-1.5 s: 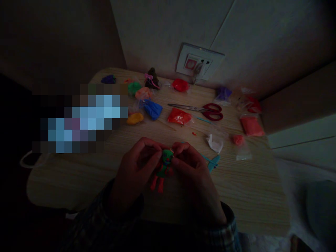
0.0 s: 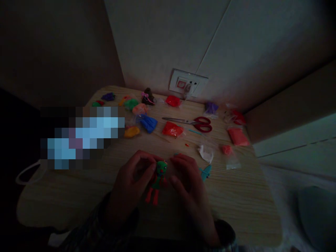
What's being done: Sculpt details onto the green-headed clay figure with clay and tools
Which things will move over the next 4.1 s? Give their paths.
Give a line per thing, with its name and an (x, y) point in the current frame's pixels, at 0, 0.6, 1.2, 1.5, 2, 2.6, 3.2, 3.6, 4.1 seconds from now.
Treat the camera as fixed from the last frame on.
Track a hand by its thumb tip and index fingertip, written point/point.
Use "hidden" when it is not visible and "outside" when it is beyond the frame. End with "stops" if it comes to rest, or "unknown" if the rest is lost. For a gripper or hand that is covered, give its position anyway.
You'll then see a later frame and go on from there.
green-headed clay figure: (157, 181) (161, 176) (160, 177) stops
left hand: (157, 163)/(155, 166) (151, 160)/(153, 161) (154, 167)/(152, 167) (154, 169)/(154, 172) (155, 169)/(157, 173) (156, 169)/(158, 173) (156, 169)/(153, 172) stops
right hand: (169, 175)/(171, 162) (159, 179)/(158, 168) (157, 181)/(156, 169) (157, 181)/(156, 169) (156, 181)/(155, 171) stops

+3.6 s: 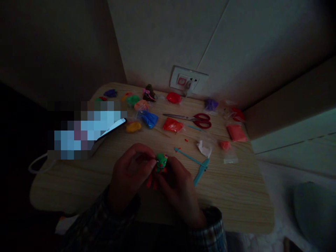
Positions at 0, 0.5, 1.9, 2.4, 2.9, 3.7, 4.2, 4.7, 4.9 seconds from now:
green-headed clay figure: (159, 171) (158, 170) (162, 163) (163, 163) (160, 172) (156, 176) stops
left hand: (154, 159)/(153, 160) (155, 160)/(153, 160) (154, 160)/(155, 163) (154, 160)/(154, 162) (152, 157)/(154, 150) stops
right hand: (157, 172)/(155, 163) (156, 173)/(155, 164) (164, 166)/(163, 158) (163, 167)/(162, 158) (155, 175)/(155, 168) (152, 180)/(151, 171) stops

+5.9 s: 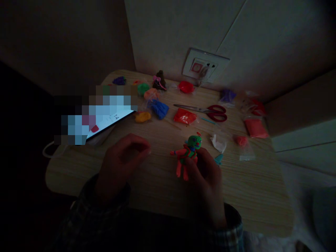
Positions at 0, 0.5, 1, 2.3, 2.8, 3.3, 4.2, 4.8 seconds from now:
green-headed clay figure: (188, 155) (166, 165) (163, 164) (167, 169) (168, 170) (168, 170) (169, 168) (170, 170)
left hand: (152, 149)/(148, 147) (177, 164)/(172, 156) (173, 160)/(167, 155) (177, 170)/(179, 158) (178, 170)/(182, 160) (179, 172)/(183, 163) (175, 164)/(173, 152) (167, 156)/(168, 148)
right hand: (184, 157)/(183, 150) (173, 174)/(179, 161) (173, 196)/(171, 197) (182, 157)/(181, 159) (182, 158)/(184, 156) (183, 158)/(184, 154) (168, 173)/(169, 159) (166, 174)/(164, 165)

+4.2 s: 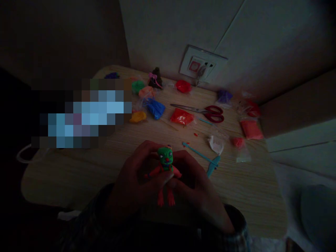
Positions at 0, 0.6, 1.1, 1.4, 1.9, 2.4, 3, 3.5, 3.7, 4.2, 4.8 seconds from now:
green-headed clay figure: (166, 174) (166, 177) (165, 178) (164, 177) (161, 175) (159, 173) (169, 169) (166, 176) (168, 176) (167, 169) (170, 169)
left hand: (172, 169)/(170, 156) (163, 161)/(165, 152) (162, 162)/(163, 154) (162, 162)/(163, 154) (159, 164)/(159, 156) (157, 163)/(158, 154) (165, 165)/(162, 149) (163, 159)/(162, 150) (147, 166)/(156, 156) (162, 176)/(162, 164) (166, 161)/(163, 142)
right hand: (164, 180)/(165, 164) (162, 180)/(160, 170) (161, 181)/(159, 169) (160, 180)/(158, 168) (159, 180)/(158, 167) (159, 177)/(157, 166) (177, 163)/(176, 156) (181, 157)/(176, 160) (183, 157)/(178, 161) (186, 157)/(180, 158) (202, 155)/(202, 157)

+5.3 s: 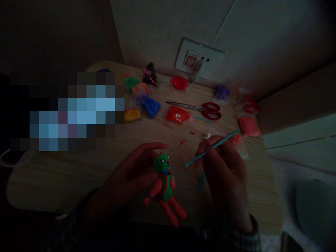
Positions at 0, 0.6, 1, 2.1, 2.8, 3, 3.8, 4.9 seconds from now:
green-headed clay figure: (166, 186) (165, 195) (165, 197) (164, 198) (166, 202) (166, 204) stops
teal ball-tipped sculpting tool: (212, 148) (203, 156) (202, 158) (208, 161) (214, 158) (213, 160) (212, 164) (217, 166)
left hand: (161, 173)/(166, 149) (166, 179)/(166, 168) (167, 180)/(167, 170) (169, 182)/(166, 170) (168, 188)/(166, 172) (168, 190)/(167, 173) (170, 191)/(168, 175) (168, 189)/(167, 173)
right hand: (206, 149)/(205, 148) (197, 156)/(197, 159) (196, 158)/(195, 161) (197, 162)/(195, 165) (208, 159)/(207, 161) (207, 161)/(206, 163) (206, 166)/(207, 167) (205, 169)/(201, 172)

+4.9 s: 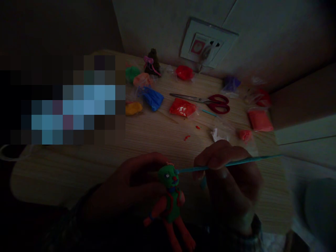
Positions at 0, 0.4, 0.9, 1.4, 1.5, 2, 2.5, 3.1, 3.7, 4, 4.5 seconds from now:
green-headed clay figure: (171, 204) (166, 192) (162, 187) (163, 183) (164, 183) (163, 185) (163, 186) (162, 185) (163, 187) (165, 186) (165, 182)
teal ball-tipped sculpting tool: (229, 164) (230, 156) (227, 159) (223, 158) (221, 158) (216, 158) (214, 158) (216, 153) (217, 156) (218, 156) (215, 159)
left hand: (173, 188)/(172, 170) (167, 170)/(166, 158) (173, 177)/(171, 161) (175, 173)/(171, 160) (175, 173)/(171, 160) (174, 172)/(171, 160) (173, 172)/(171, 160) (173, 172)/(171, 161) (174, 177)/(171, 162) (175, 176)/(173, 161) (175, 173)/(171, 158)
right hand: (215, 167)/(210, 170) (221, 156)/(217, 160) (210, 158)/(206, 161) (206, 158)/(202, 162) (204, 158)/(200, 162) (198, 160)/(193, 163) (196, 161)/(193, 164) (207, 156)/(206, 159) (206, 158)/(205, 162) (208, 158)/(206, 163) (206, 160)/(204, 165)

